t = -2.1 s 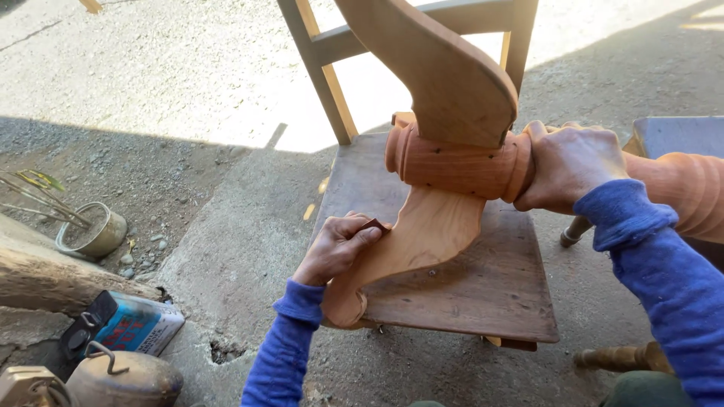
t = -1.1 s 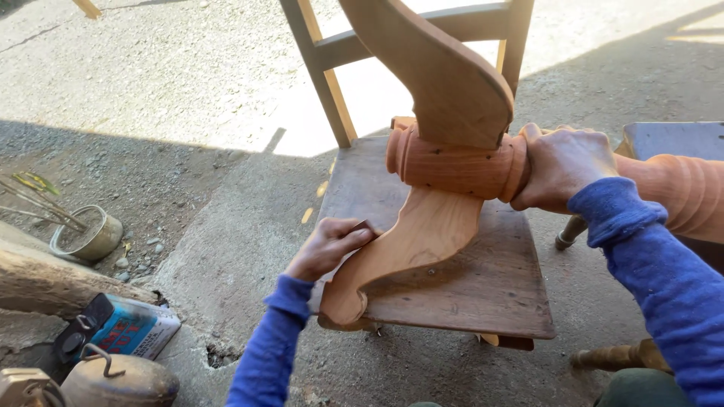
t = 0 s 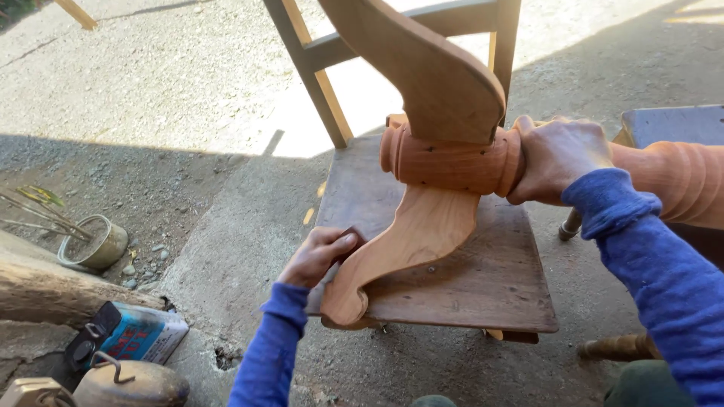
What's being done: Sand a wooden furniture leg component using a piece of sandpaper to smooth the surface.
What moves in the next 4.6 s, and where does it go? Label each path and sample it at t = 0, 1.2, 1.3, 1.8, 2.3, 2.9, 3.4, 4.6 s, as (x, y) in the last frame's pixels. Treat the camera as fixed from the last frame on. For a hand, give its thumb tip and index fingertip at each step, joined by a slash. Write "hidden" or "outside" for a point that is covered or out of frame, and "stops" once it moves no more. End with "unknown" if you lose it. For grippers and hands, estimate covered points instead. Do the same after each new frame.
small folded piece of sandpaper: (354, 236) (410, 221) (386, 260) (399, 262) (417, 262) (461, 212) (482, 201) (497, 221)
left hand: (358, 237)/(368, 242) (393, 234)/(408, 215) (380, 261)/(391, 242) (390, 261)/(400, 245) (408, 263)/(417, 242) (448, 226)/(460, 203) (470, 215)/(477, 190) (489, 232)/(484, 211)
right hand: (512, 199)/(533, 143) (515, 195)/(541, 140) (515, 193)/(539, 141) (518, 197)/(539, 140) (516, 191)/(539, 137) stops

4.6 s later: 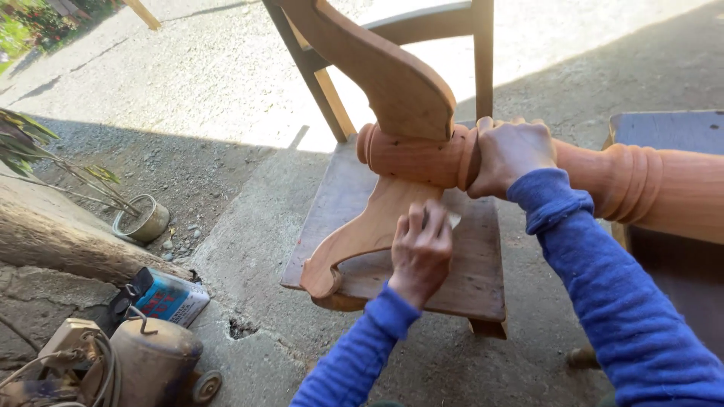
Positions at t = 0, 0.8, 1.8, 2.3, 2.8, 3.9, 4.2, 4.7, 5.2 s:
small folded piece of sandpaper: (451, 219) (449, 231) (432, 244) (441, 235) (447, 216) (369, 262) (416, 218) (362, 232) (342, 234)
left hand: (443, 229)/(439, 210) (440, 237)/(444, 218) (417, 252)/(428, 229) (424, 243)/(435, 221) (429, 228)/(438, 207) (370, 258)/(379, 245) (407, 225)/(410, 213) (348, 241)/(357, 225) (332, 243)/(342, 227)

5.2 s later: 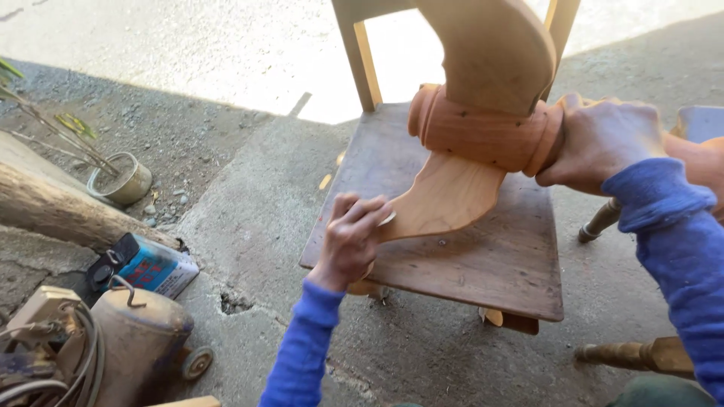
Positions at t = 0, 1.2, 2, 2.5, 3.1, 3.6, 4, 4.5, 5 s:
small folded piece of sandpaper: (386, 217) (441, 167) (351, 282) (365, 262) (385, 262) (446, 243) (456, 244) (394, 263) (356, 249)
left hand: (372, 226)/(387, 209) (427, 176)/(440, 162) (350, 274)/(349, 264) (358, 272)/(358, 258) (375, 263)/(387, 246) (428, 242)/(444, 228) (445, 246)/(459, 230) (386, 270)/(397, 254) (362, 240)/(348, 227)
right hand: (534, 180)/(577, 125) (534, 177)/(573, 122) (537, 184)/(580, 123) (538, 183)/(584, 126) (537, 179)/(580, 122) (536, 183)/(574, 127) (532, 186)/(571, 129) (529, 179)/(559, 114) (458, 242)/(467, 183)

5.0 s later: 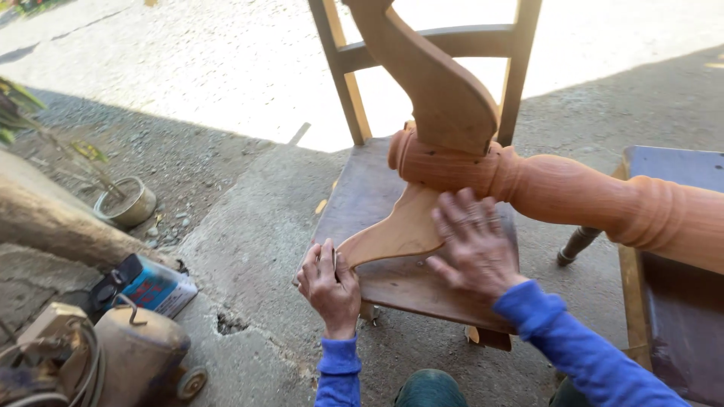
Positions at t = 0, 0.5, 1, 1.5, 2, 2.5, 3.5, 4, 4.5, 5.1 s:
small folded piece of sandpaper: (336, 262) (335, 259) (328, 262) (403, 203) (407, 151) (469, 175) (463, 170) (437, 158) (467, 172) (444, 156)
left hand: (342, 254)/(330, 242) (340, 256)/(328, 241) (334, 261)/(321, 248) (409, 205)/(400, 194) (419, 164)/(409, 155) (469, 178)/(460, 163) (454, 178)/(453, 159) (445, 164)/(443, 156) (457, 173)/(456, 161) (450, 164)/(447, 153)
right hand: (430, 259)/(438, 205) (352, 262)/(357, 225) (412, 261)/(411, 212) (551, 226)/(571, 159) (559, 241)/(573, 174) stops

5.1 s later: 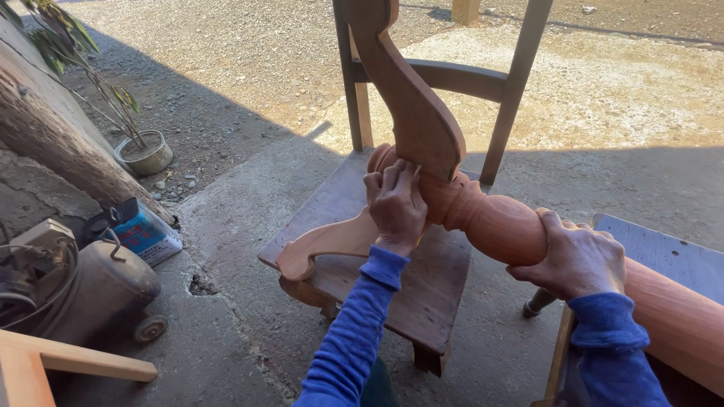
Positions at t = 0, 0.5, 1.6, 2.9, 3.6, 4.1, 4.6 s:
small folded piece of sandpaper: (416, 171) (449, 197) (362, 178) (398, 172) (368, 153) (402, 169) (435, 181)
left hand: (420, 179)/(419, 169) (448, 202)/(439, 185) (371, 175)/(369, 175) (398, 174)/(384, 163) (385, 156)/(374, 146) (418, 179)/(396, 162) (440, 187)/(421, 167)

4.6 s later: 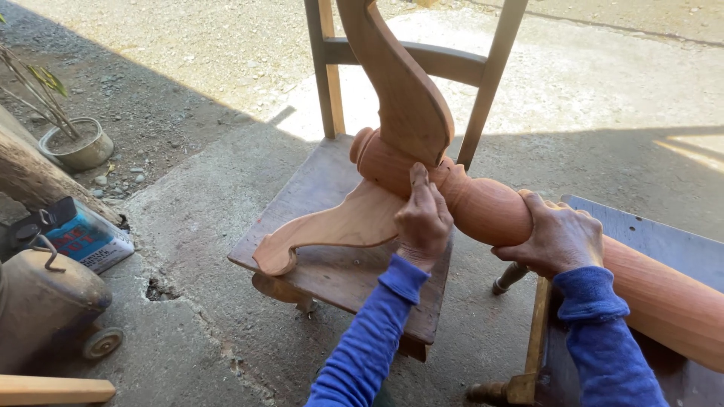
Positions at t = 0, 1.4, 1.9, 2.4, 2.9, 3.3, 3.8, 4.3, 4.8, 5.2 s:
small folded piece of sandpaper: (421, 172) (362, 253) (355, 258) (396, 237) (409, 225) (407, 220) (388, 226) (336, 244) (338, 214) (366, 199)
left hand: (427, 179)/(406, 158) (352, 256)/(367, 235) (348, 261)/(361, 245) (377, 236)/(396, 219) (393, 233)/(408, 211) (390, 228)/(405, 207) (373, 232)/(385, 213) (318, 244)/(337, 230) (318, 219)/(338, 204) (355, 206)/(367, 193)
right hand: (492, 253)/(521, 196) (486, 254)/(522, 199) (454, 218)/(480, 180) (458, 215)/(480, 180) (458, 216)/(483, 180) (456, 217)/(481, 180) (458, 218)/(485, 177) (463, 218)/(490, 181) (463, 215)/(490, 180) (456, 216)/(483, 178)

